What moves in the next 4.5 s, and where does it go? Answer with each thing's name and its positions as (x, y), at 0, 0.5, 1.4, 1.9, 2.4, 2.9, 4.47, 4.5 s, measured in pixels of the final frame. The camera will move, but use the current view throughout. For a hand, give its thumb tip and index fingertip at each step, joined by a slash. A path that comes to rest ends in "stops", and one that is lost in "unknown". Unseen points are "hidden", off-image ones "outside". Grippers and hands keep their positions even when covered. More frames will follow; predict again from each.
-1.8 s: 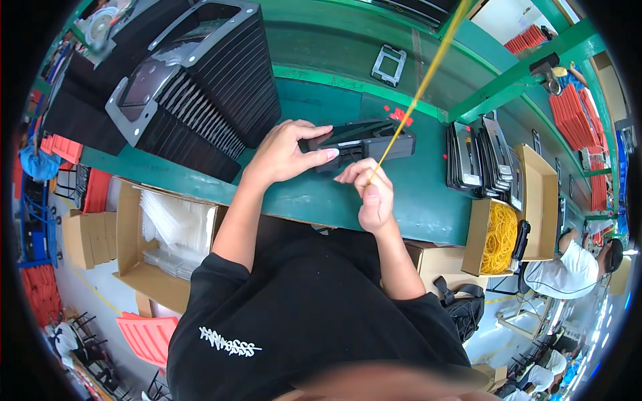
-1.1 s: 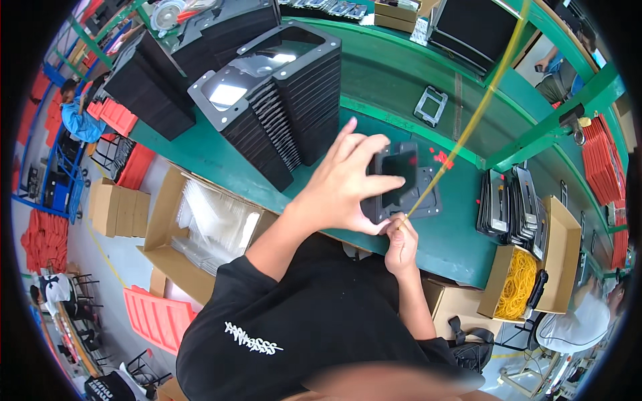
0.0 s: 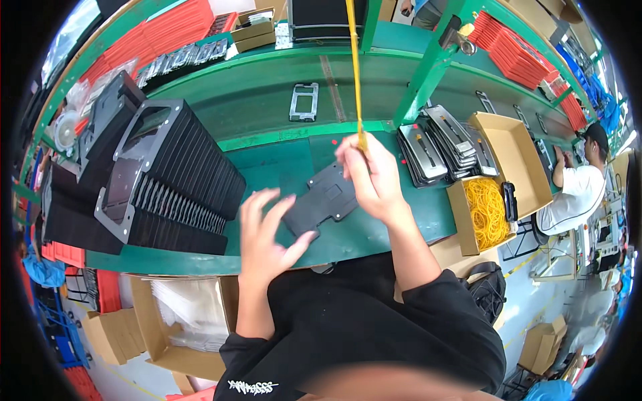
metal pick on yellow cord: (362, 146) (347, 115) (322, 69) stops
black fixture tray: (323, 199) (310, 200) (309, 194) (308, 197) (314, 199) stops
silver phone midframe: (304, 102) (304, 102) (304, 183) (311, 189) (305, 193) (304, 199) (314, 198) (313, 197)
left hand: (309, 234)/(289, 197) (308, 239)/(286, 189) (302, 236)/(263, 182) (303, 240)/(293, 201) (309, 236)/(285, 193) (309, 237)/(297, 200) (309, 241)/(302, 208) (309, 240)/(302, 206)
right hand: (345, 156)/(342, 162) (316, 116)/(317, 115) (318, 178)/(327, 174) (322, 190)/(330, 188) (330, 190)/(337, 190) (335, 187)/(340, 186) (330, 199)/(338, 198) (327, 200)/(335, 200)

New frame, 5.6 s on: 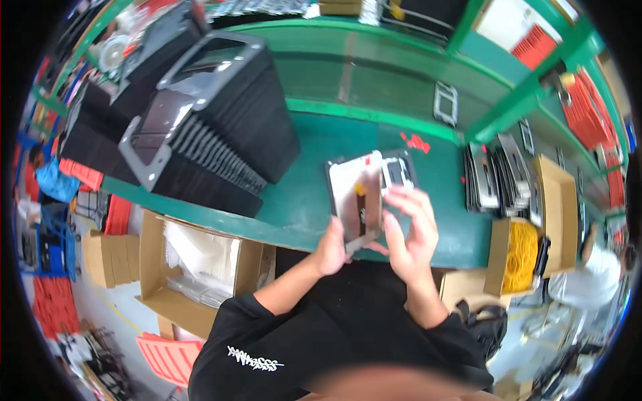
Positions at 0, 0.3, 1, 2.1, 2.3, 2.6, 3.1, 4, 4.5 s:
phone display panel: (358, 200) (376, 214) (343, 186) (364, 167) (376, 166) (379, 168) (377, 181) (371, 182) (371, 182)
left hand: (335, 217)/(378, 198) (371, 252)/(373, 196) (307, 182)/(352, 179) (356, 185)/(353, 141) (367, 185)/(367, 143) (377, 187)/(377, 144) (375, 199)/(376, 152) (362, 199)/(359, 158) (346, 206)/(343, 166)
right hand: (386, 219)/(388, 197) (386, 206)/(381, 196) (412, 159)/(411, 147) (420, 145)/(413, 143) (417, 149)/(410, 151) (412, 161)/(406, 162) (406, 178)/(409, 163) (408, 177)/(412, 160) (407, 192)/(402, 158)

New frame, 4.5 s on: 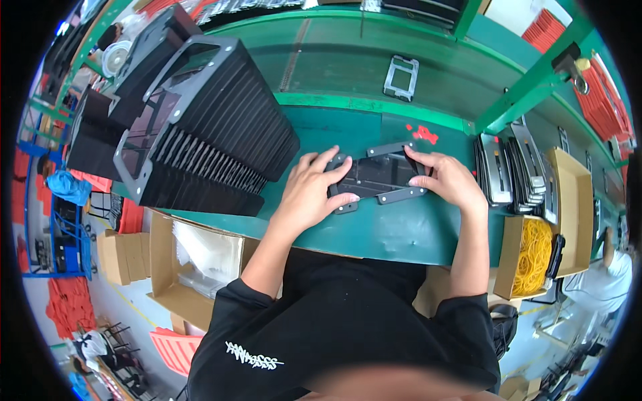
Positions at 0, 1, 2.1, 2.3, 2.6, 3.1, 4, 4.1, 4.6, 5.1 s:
metal pick on yellow cord: hidden (395, 200) (383, 215) (384, 213) (382, 212) (447, 51) (477, 101) stops
black fixture tray: (376, 176) (376, 156) (316, 156) (148, 107) (158, 108) stops
black fixture tray: hidden (375, 185) (375, 185) (375, 185) (375, 185) (373, 179) (388, 175) (386, 176) (369, 173) (373, 180)
silver phone midframe: (401, 77) (401, 77) (401, 77) (401, 77) (401, 77) (401, 77) (405, 70) (404, 78) (369, 172) (375, 178)
phone display panel: (375, 175) (374, 152) (320, 155) (145, 103) (158, 107) stops
left hand: (348, 201)/(344, 160) (355, 178)/(351, 152) (314, 235)/(295, 136) (162, 181)/(109, 118) (145, 151)/(75, 132) (355, 217)/(335, 162) (365, 215)/(345, 154) (364, 216)/(341, 154) (350, 216)/(320, 151) (348, 220)/(350, 173)
right hand: (413, 185)/(406, 149) (384, 200)/(390, 222) (381, 208)/(384, 230) (375, 208)/(382, 229) (375, 211)/(383, 231) (441, 75)/(437, 74) (417, 73)/(423, 74) (415, 80)/(419, 80) (381, 169)/(390, 169) (389, 179)/(396, 180)

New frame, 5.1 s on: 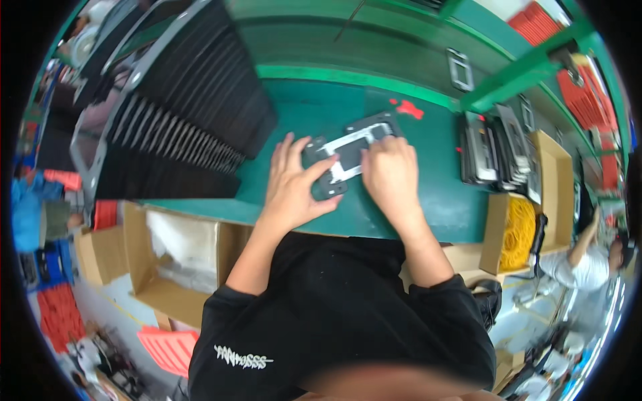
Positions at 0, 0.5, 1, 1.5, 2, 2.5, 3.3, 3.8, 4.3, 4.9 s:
black fixture tray: (349, 154) (351, 145) (351, 145) (351, 145) (351, 145) (351, 145) (351, 145) (351, 145) (351, 145) (342, 143)
phone display panel: (478, 147) (475, 143) (363, 190) (356, 200) (355, 218) (304, 171) (347, 137) (369, 132) (360, 147) (357, 145)
left hand: (327, 197)/(328, 148) (313, 178)/(304, 142) (361, 230)/(351, 171) (353, 227)/(353, 190) (353, 223)/(362, 209) (265, 178)/(318, 158) (336, 161)/(322, 112) (358, 152)/(355, 105) (345, 164)/(352, 115) (327, 157)/(326, 113)
right hand: (368, 153)/(375, 154) (471, 161)/(478, 153) (372, 198)/(366, 178) (366, 186)/(367, 175) (374, 215)/(374, 207) (406, 105)/(409, 104) (408, 106)/(399, 102) (390, 116)/(384, 116) (378, 143)/(384, 112) (374, 144)/(381, 113)

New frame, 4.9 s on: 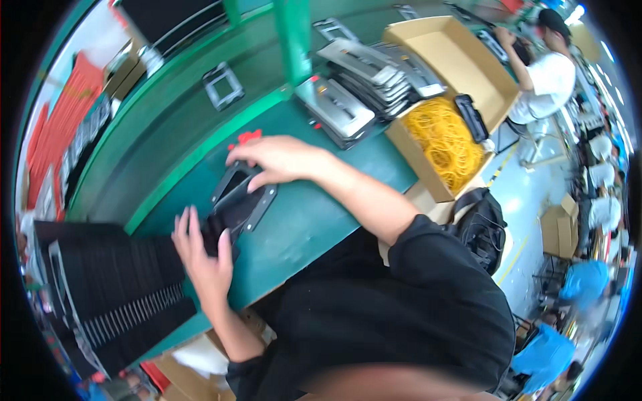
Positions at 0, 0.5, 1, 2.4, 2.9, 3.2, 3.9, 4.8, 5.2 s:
metal pick on yellow cord: (90, 124) (90, 124) (118, 120) (124, 68) stops
black fixture tray: (239, 204) (234, 206) (235, 198) (79, 244) (107, 252) (112, 254) (142, 221) (144, 172) (131, 156)
phone display panel: (237, 207) (234, 208) (231, 200) (77, 249) (103, 254) (109, 250) (137, 218) (138, 170) (124, 154)
stack of black trays with screens: (120, 296) (120, 296) (120, 296) (126, 254) (143, 265) (149, 274) (169, 250) (177, 222) (166, 216)
stack of empty black trays: hidden hidden (93, 352) (93, 352) (93, 352) (93, 352) (89, 334) stops
left hand: (225, 234)/(193, 208) (228, 251)/(200, 227) (233, 248)/(206, 223) (107, 333)/(108, 297) (252, 294)/(184, 323) (231, 381)/(174, 337) (103, 319)/(102, 334) (126, 330)/(128, 328) (158, 309)/(135, 265)
right hand: (254, 188)/(240, 158) (264, 194)/(238, 171) (123, 91)/(121, 110) (152, 126)/(135, 89) (205, 340)/(96, 244) (207, 335)/(89, 194) (238, 301)/(150, 238) (239, 253)/(203, 212) (247, 265)/(223, 227)

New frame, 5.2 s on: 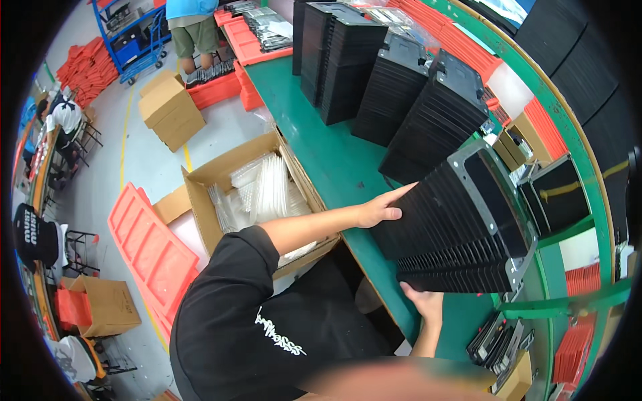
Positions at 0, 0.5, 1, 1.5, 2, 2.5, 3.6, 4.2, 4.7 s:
black fixture tray: (497, 211) (486, 233) (369, 94) (306, 38) (274, 16) stops
phone display panel: (500, 206) (488, 230) (371, 93) (306, 37) (274, 15) (272, 12) (272, 12) (272, 12) hidden
stack of black trays with screens: (451, 231) (431, 242) (345, 118) (306, 73) (280, 56) (277, 62) stops
black cover plate: outside outside outside outside outside outside outside outside (262, 10)
left hand: (402, 217)/(420, 187) (365, 212)/(400, 188) (307, 147)/(290, 105) (319, 122)/(270, 79) (291, 88)/(263, 56) outside outside outside (270, 6)/(254, 7)
right hand: (399, 289)/(422, 265) (369, 296)/(380, 282) (323, 192)/(343, 175) (312, 164)/(334, 135) (317, 168)/(331, 142) (313, 168)/(322, 148) (308, 172)/(313, 160) stops

